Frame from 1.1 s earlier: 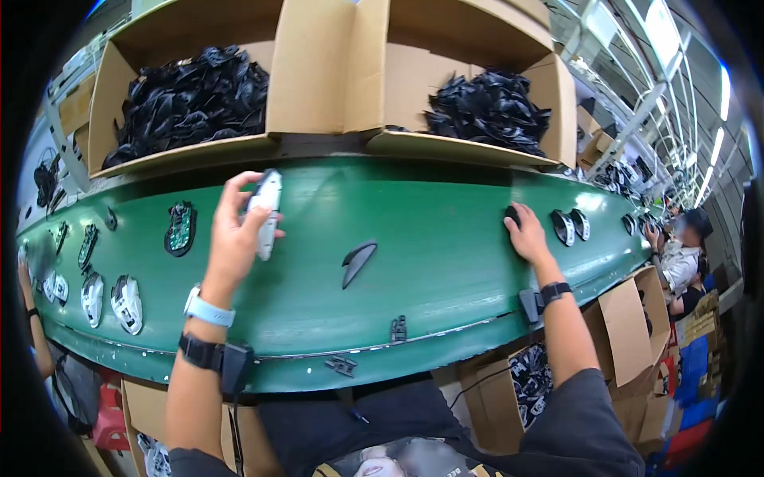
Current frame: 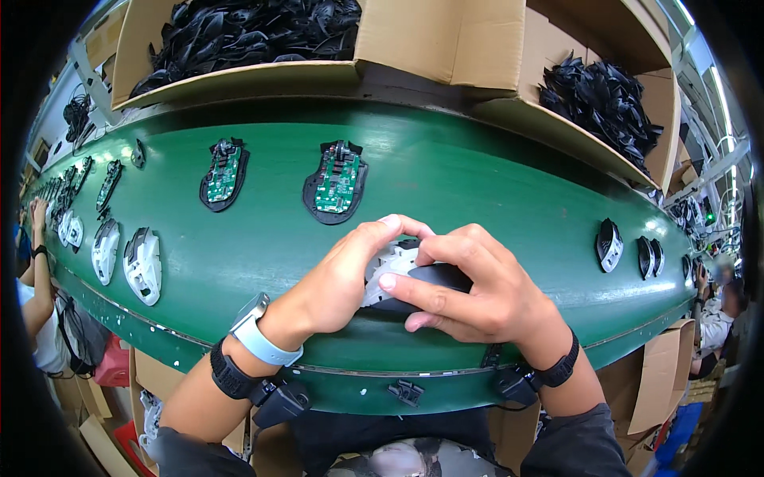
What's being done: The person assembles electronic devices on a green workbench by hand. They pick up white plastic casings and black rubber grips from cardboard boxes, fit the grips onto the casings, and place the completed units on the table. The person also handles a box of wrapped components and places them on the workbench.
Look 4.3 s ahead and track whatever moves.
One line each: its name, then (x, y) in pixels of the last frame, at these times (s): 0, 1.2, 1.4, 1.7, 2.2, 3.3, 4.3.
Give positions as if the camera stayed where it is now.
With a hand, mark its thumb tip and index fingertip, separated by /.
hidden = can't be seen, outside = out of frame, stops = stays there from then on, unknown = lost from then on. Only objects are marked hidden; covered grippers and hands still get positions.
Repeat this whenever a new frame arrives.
white mouse casing: (400, 274) (416, 255) (423, 279) (433, 231) (476, 201) (452, 189) (452, 189)
white mouse casing: (142, 265) (142, 265) (142, 265) (142, 265) (142, 265) (166, 247) (416, 209)
black rubber grip: (432, 284) (423, 300) (443, 321) (440, 241) (475, 204) (413, 197) hidden
left hand: (388, 216)/(431, 240) (392, 321)/(406, 227) (380, 333)/(454, 263) (439, 314)/(444, 217) (409, 285)/(403, 239) (175, 258)/(146, 229) (409, 226)/(409, 190)
right hand: (406, 323)/(386, 289) (437, 319)/(466, 204) (457, 338)/(445, 229) (412, 274)/(443, 169) (472, 207)/(473, 178) (558, 82)/(560, 84) (478, 251)/(468, 241)

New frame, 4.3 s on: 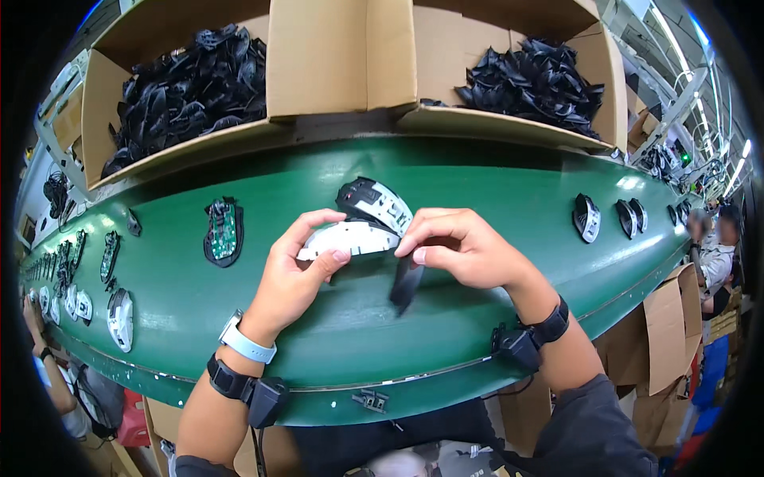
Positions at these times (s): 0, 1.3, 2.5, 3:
white mouse casing: (349, 240) (358, 263) (359, 263) (379, 258)
black rubber grip: (407, 281) (414, 257) (365, 285) (377, 299)
left hand: (347, 254)/(345, 224) (370, 283)/(355, 247) (347, 296)/(335, 246) (363, 324)/(329, 219)
right hand: (413, 263)/(401, 256) (427, 294)/(431, 267) (371, 298)/(361, 227) (380, 324)/(381, 206)

